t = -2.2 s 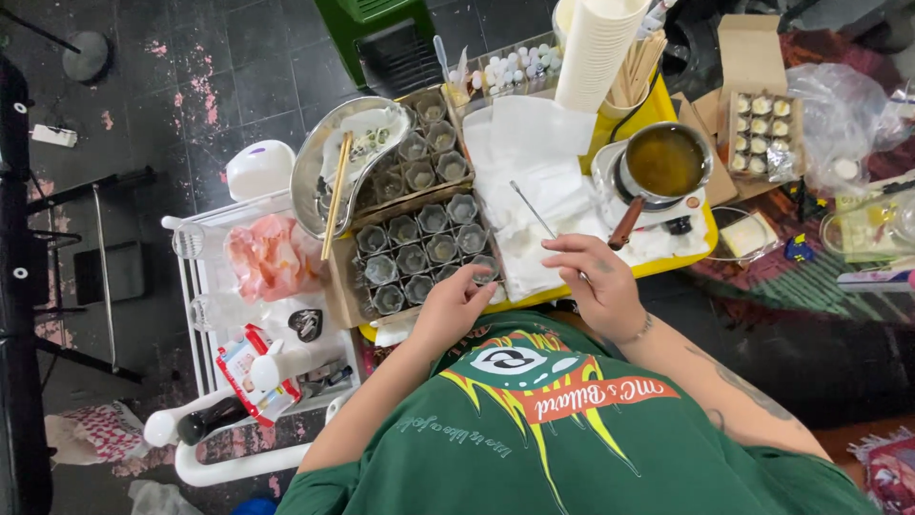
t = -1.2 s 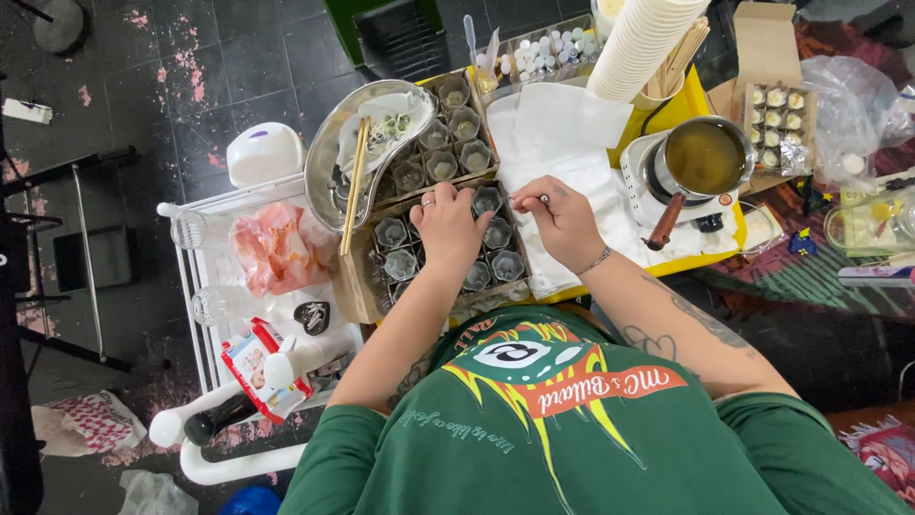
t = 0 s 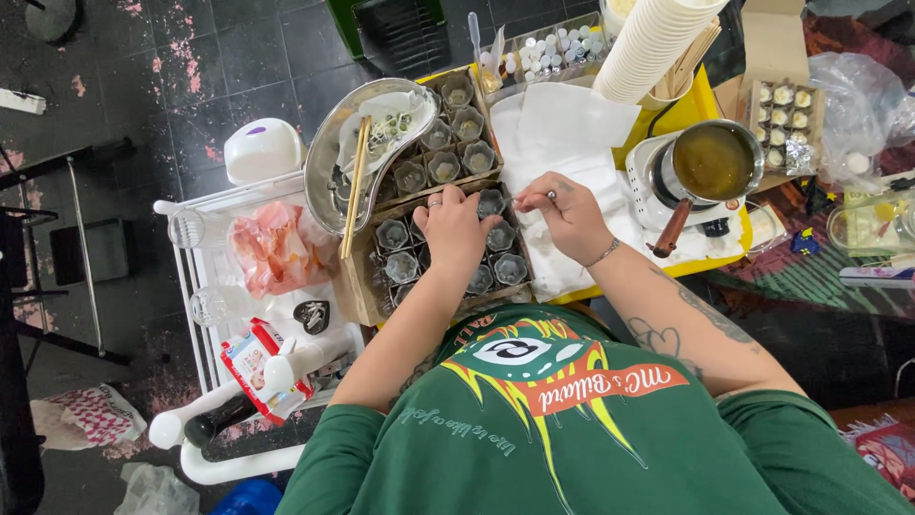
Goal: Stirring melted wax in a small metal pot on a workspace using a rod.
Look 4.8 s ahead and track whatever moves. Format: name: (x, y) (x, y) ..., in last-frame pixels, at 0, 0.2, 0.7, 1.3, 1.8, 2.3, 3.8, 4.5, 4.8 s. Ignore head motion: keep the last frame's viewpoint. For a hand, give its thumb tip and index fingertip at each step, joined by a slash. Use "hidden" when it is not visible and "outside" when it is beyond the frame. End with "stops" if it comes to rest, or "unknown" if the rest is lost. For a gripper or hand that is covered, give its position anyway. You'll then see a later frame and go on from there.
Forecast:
thin metal stirring rod: (532, 199) (527, 206) (531, 200) (532, 197) (511, 211) (507, 202) (542, 184) (772, 162) (755, 165)
small metal pot with wooden handle: (713, 163) (713, 163) (713, 163) (713, 163) (713, 163) (713, 163) (713, 163) (713, 163) (698, 141)
left hand: (497, 223)/(476, 201) (498, 222)/(477, 199) (496, 223)/(476, 200) (497, 221)/(475, 197) (496, 219)/(475, 194) (496, 222)/(476, 196) (497, 218)/(475, 194) (601, 203)/(595, 196) (643, 200)/(645, 220)
right hand: (533, 196)/(528, 200) (528, 205)/(527, 211) (534, 198)/(532, 205) (536, 194)/(534, 200) (517, 215)/(514, 211) (513, 200)/(511, 203) (567, 176)/(559, 182) (833, 170)/(811, 173) (773, 160)/(768, 163)

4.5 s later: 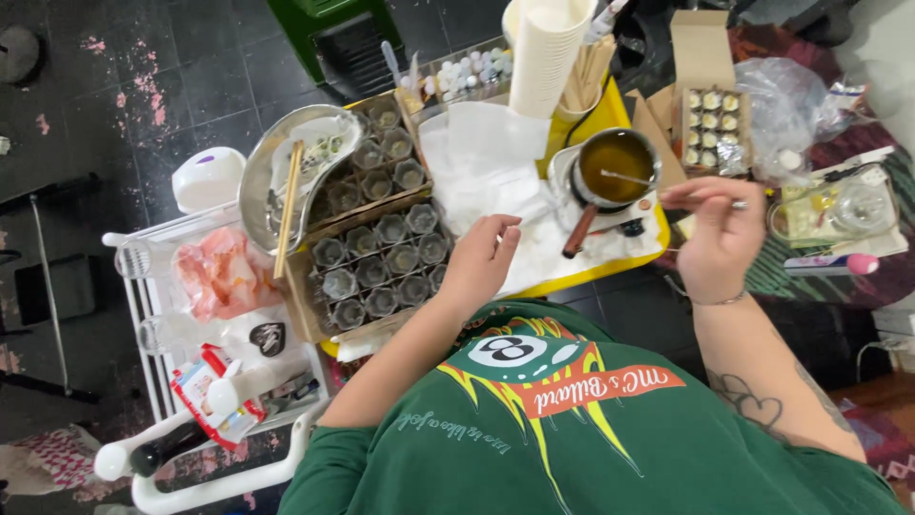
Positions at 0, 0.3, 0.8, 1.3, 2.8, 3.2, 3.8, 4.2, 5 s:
thin metal stirring rod: (666, 189) (658, 189) (664, 168) (671, 166) (740, 209) (728, 180) (741, 175) (705, 169) (670, 173)
left hand: (517, 231)/(515, 223) (562, 224)/(571, 242) (572, 232)/(571, 245) (572, 230)/(574, 229) (563, 230)/(555, 230) (563, 232)/(556, 230) (574, 237)/(566, 234) (576, 229)/(574, 241) (580, 233)/(574, 247)
right hand: (716, 196)/(703, 197) (673, 184)/(670, 187) (679, 166)/(674, 169) (683, 157)/(678, 162) (788, 217)/(772, 220) (806, 164)/(782, 168) (814, 162)/(792, 170) (741, 174)/(724, 175) (677, 164)/(672, 172)

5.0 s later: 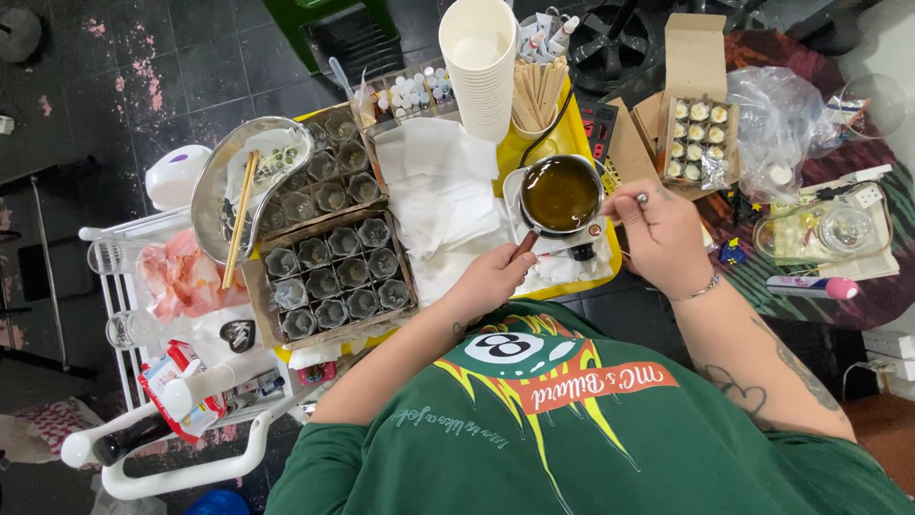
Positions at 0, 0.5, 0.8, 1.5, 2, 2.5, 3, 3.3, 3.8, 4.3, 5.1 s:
thin metal stirring rod: (612, 206) (612, 200) (571, 217) (590, 201) (602, 214) (616, 212) (617, 196) (589, 217) (617, 213) (607, 215) (609, 221)
right hand: (618, 198)/(615, 205) (622, 191)/(620, 193) (567, 216)/(565, 214) (595, 197)/(589, 204) (603, 202)/(595, 213) (621, 200)/(618, 209) (622, 188)/(619, 194) (595, 211)/(587, 217) (623, 202)/(617, 210) (609, 203)/(604, 206) (612, 208)/(606, 216)

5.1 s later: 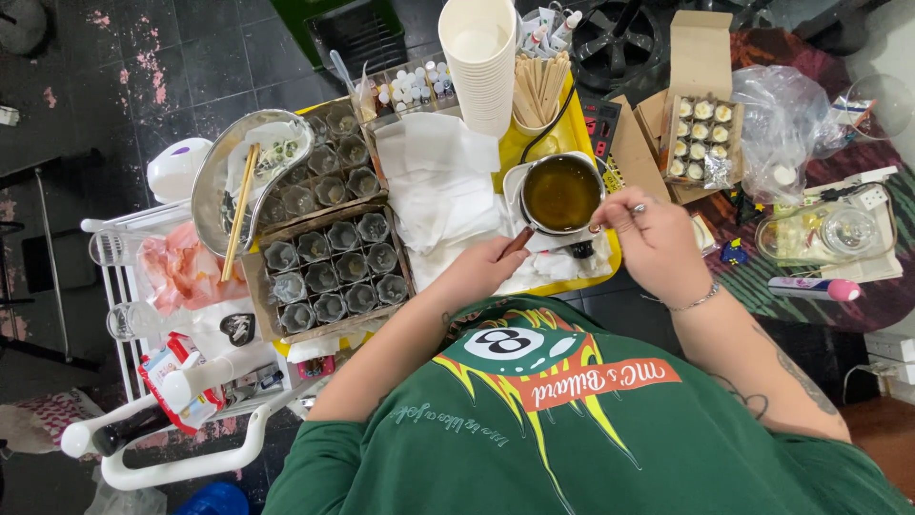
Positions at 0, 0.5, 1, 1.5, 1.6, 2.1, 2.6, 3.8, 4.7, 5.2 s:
thin metal stirring rod: (606, 219) (614, 191) (572, 209) (554, 204) (556, 206) (529, 201) stops
left hand: (525, 257)/(519, 261) (502, 235)/(491, 231) (500, 235)/(484, 220) (554, 217)/(562, 199) (552, 214)/(556, 204) (517, 218)/(517, 208) (521, 224)/(520, 216) stops
right hand: (609, 207)/(603, 214) (621, 188)/(609, 189) (578, 214)/(586, 204) (559, 207)/(561, 199) (557, 210)/(560, 199) (586, 259)/(598, 263) (576, 255)/(600, 254) (577, 252)/(597, 250) (569, 252)/(596, 248) (570, 256)/(600, 252)

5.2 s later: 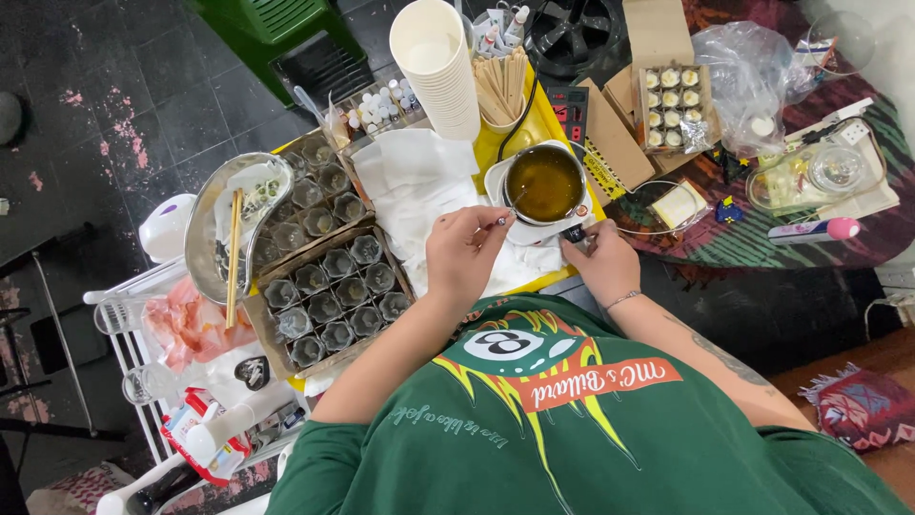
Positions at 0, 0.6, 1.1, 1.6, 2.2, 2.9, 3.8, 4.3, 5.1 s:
thin metal stirring rod: (513, 205) (544, 212) (609, 177) (581, 198) (550, 204) (490, 250) (508, 222) (471, 219) (418, 275)
small metal pot with wooden handle: (545, 185) (545, 185) (547, 188) (546, 187) (488, 218) (456, 247) (461, 223) (430, 241) (386, 278)
left hand: (508, 222)/(503, 218) (550, 233)/(545, 224) (511, 234)/(498, 232) (516, 245)/(512, 251) (470, 283)/(471, 286) (449, 302)/(452, 307) (455, 283)/(460, 288) (428, 308)/(436, 313) (399, 339)/(407, 346)
right hand: (562, 246)/(590, 237) (546, 235)/(537, 209) (615, 174)/(603, 164) (582, 199)/(567, 195) (560, 204)/(547, 202) (496, 250)/(485, 251) (521, 224)/(511, 224) (488, 220)/(478, 220) (427, 275)/(415, 279)

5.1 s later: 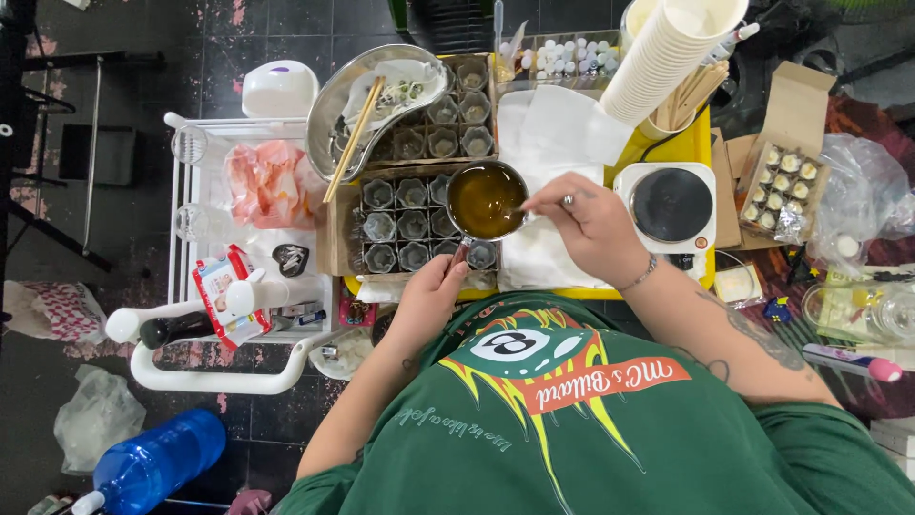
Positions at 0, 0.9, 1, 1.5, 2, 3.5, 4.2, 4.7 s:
thin metal stirring rod: (536, 206) (517, 230) (524, 217) (510, 227) (515, 218) (486, 204) (490, 194) (469, 197)
small metal pot with wooden handle: (486, 200) (465, 211) (464, 213) (460, 215) (449, 213) (432, 208) (418, 202) (420, 201)
left hand: (463, 266)/(465, 276) (432, 275)/(432, 286) (432, 276)/(430, 288) (423, 278)/(420, 288) (415, 274)/(415, 283) (404, 271)/(406, 278) (417, 267)/(422, 269) (421, 264)/(423, 265)
right hand: (543, 210)/(533, 209) (536, 231)/(527, 234) (545, 217)/(537, 222) (526, 227)/(518, 230) (530, 218)/(520, 223) (504, 207)/(495, 208) (504, 184)/(496, 188) (482, 197)/(467, 196)

